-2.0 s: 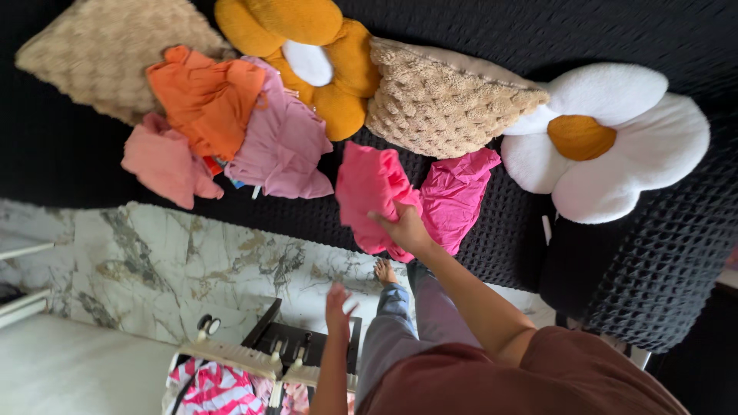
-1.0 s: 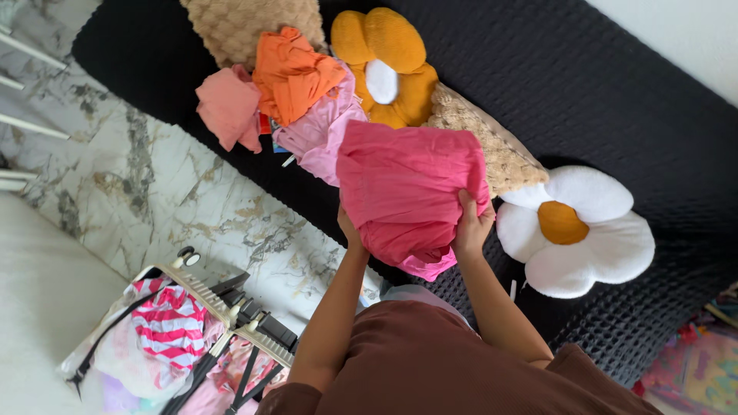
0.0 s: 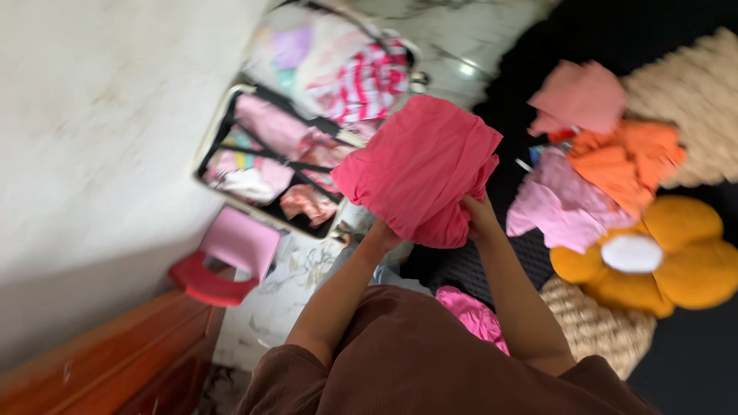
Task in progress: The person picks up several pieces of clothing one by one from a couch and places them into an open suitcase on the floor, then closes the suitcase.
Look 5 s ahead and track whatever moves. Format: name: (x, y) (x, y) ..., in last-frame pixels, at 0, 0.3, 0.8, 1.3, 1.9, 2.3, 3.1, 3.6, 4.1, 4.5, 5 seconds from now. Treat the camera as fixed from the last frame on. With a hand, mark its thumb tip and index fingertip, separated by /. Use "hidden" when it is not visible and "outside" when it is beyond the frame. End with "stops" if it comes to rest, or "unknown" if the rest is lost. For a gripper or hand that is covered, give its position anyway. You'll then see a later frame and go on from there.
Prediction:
coral pink folded garment: (422, 169) (402, 136) (384, 86) (355, 84) (328, 160) (325, 171) stops
black crossed suitcase straps: (291, 165) (291, 165) (291, 165) (293, 163) (272, 152) (286, 153) stops
left hand: (404, 198)/(416, 185) (333, 208)/(338, 201) (306, 168)/(305, 169) (292, 156)/(300, 161) (283, 156)/(289, 152) (315, 169)/(304, 160) (322, 198)/(298, 166) (319, 196)/(302, 171) (332, 233)/(304, 224) (305, 239)/(283, 236) (301, 222)/(288, 202)
right hand: (461, 196)/(463, 172) (424, 144)/(417, 131) (393, 84)/(388, 77) (364, 70)/(356, 63) (323, 133)/(315, 131) (313, 142)/(304, 133) (336, 172)/(296, 144) (333, 173)/(293, 143) (326, 172)/(290, 150) (321, 163)/(286, 145) (376, 156)/(360, 126)

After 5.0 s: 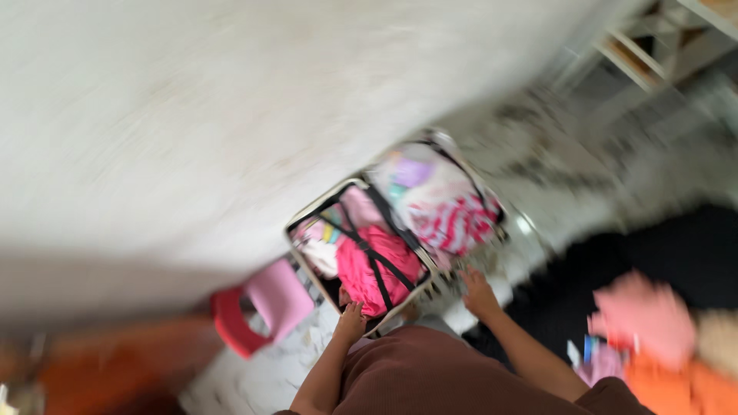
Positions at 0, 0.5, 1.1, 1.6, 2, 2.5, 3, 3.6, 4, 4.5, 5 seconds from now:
magenta folded garment: hidden outside outside outside outside outside outside outside outside outside (418, 324)
left hand: (369, 316)/(364, 292) (428, 330)/(435, 312) outside outside outside/(474, 414) outside outside outside (477, 409)/outside (352, 363)/(359, 365) (331, 355)/(339, 350)
right hand: (459, 291)/(457, 261) outside outside outside outside outside outside outside outside (446, 403)/(435, 369) (444, 311)/(431, 295)

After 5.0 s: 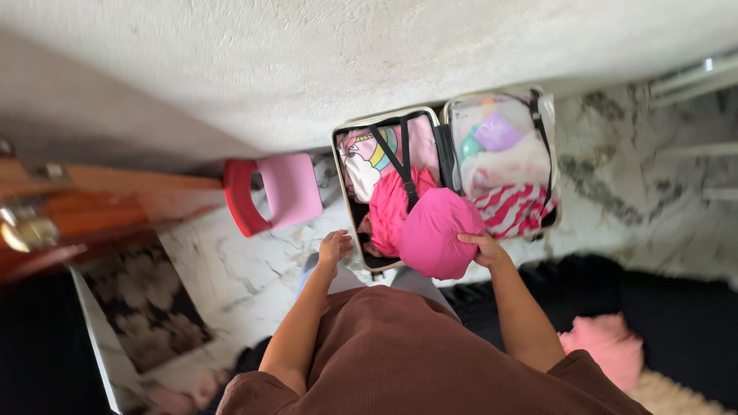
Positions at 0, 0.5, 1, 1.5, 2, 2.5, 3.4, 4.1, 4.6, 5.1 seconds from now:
magenta folded garment: (442, 234) (430, 203) (381, 202) (373, 200) (381, 197) (380, 200) (380, 212) stops
left hand: (342, 230)/(348, 231) (384, 239)/(384, 239) (396, 238)/(382, 211) (397, 231)/(389, 212) (389, 217)/(397, 201) (385, 224)/(391, 206) (388, 230)/(386, 207) (430, 259)/(442, 249) (452, 276)/(459, 276) (459, 278)/(463, 280)
right hand: (460, 236)/(451, 220) (449, 204)/(437, 197) (389, 208)/(384, 201) (398, 221)/(398, 199) (402, 228)/(403, 228) (401, 223)/(384, 205) (412, 231)/(400, 199) (496, 322)/(521, 327) (495, 359)/(510, 376) (571, 366)/(601, 371)

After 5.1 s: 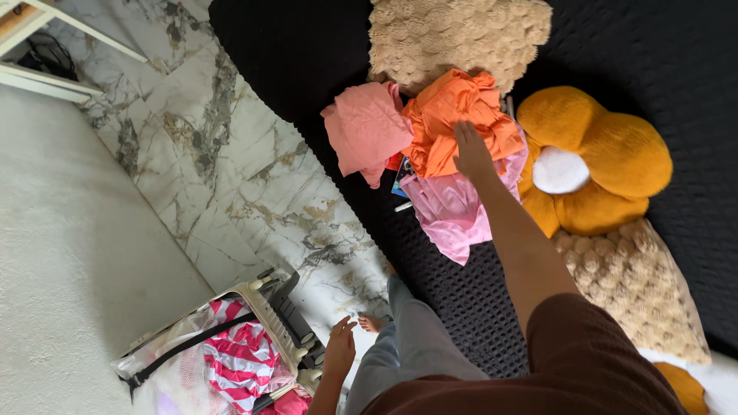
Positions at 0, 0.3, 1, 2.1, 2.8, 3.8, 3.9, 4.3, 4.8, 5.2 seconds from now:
orange garment: (459, 121) (459, 121) (443, 161) (268, 376) outside (190, 340) (192, 339) (205, 347) (211, 363) (202, 376)
black crossed suitcase straps: (252, 390) (252, 390) (252, 390) (252, 390) (252, 390) (250, 359) (246, 358) (222, 383) (241, 360) (258, 342)
left hand: (352, 332)/(357, 320) (356, 321)/(358, 313) (386, 282)/(387, 266) (272, 393)/(261, 374) outside (233, 362)/(237, 383) (224, 362)/(230, 379) (190, 407)/(193, 404) (220, 376)/(215, 379) (240, 363)/(221, 379)
right hand: (455, 159)/(457, 127) (446, 116)/(438, 87) (447, 207)/(458, 172) (264, 350)/(263, 346) (232, 373)/(240, 385) (195, 331)/(185, 316) (196, 329)/(188, 315) (213, 338)/(203, 330) (209, 349)/(200, 325) (230, 362)/(188, 374)

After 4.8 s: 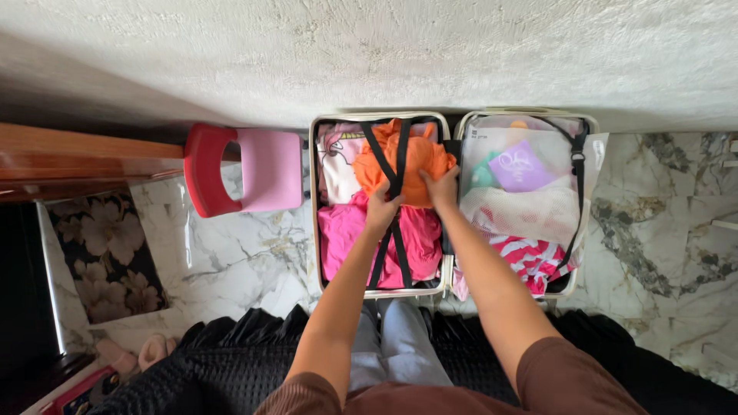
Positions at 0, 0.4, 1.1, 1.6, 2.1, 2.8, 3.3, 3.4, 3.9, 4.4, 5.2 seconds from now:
orange garment: (404, 164) (403, 164) (400, 161) (397, 167) (390, 172) stops
salmon folded garment: outside outside outside outside outside outside outside outside outside outside (440, 405)
left hand: (405, 203)/(403, 192) (400, 212)/(387, 178) (400, 210)/(388, 177) (397, 216)/(386, 182) (404, 261)/(406, 226) (432, 358)/(438, 355) (456, 406)/(458, 399) (460, 409)/(459, 401) (448, 376)/(447, 368) (468, 379)/(470, 372) (422, 300)/(444, 290)
right hand: (422, 173)/(449, 168) (403, 197)/(413, 150) (412, 210)/(409, 149) (415, 196)/(406, 158) (451, 291)/(461, 265) outside outside outside outside outside outside/(455, 392)

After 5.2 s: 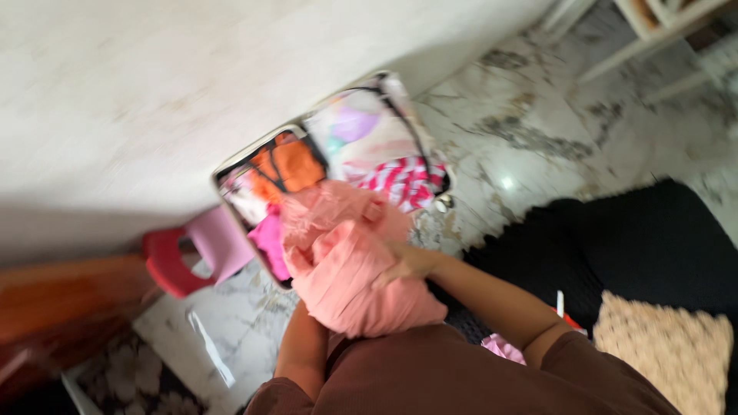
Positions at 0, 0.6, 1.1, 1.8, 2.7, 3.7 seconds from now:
salmon folded garment: (355, 263) (343, 258) (360, 203) (254, 213) (241, 208) (255, 208)
black crossed suitcase straps: (297, 213) (297, 213) (293, 217) (281, 205) (289, 219) (289, 219)
left hand: (322, 220)/(339, 206) (283, 251)/(303, 250) (290, 209)/(282, 218) (273, 206)/(281, 212) (284, 237)/(256, 201) (279, 222)/(267, 204)
right hand: (376, 286)/(353, 244) (383, 228)/(368, 221) (390, 177)/(379, 168) (276, 181)/(275, 186) (288, 225)/(264, 182) (299, 204)/(274, 165)

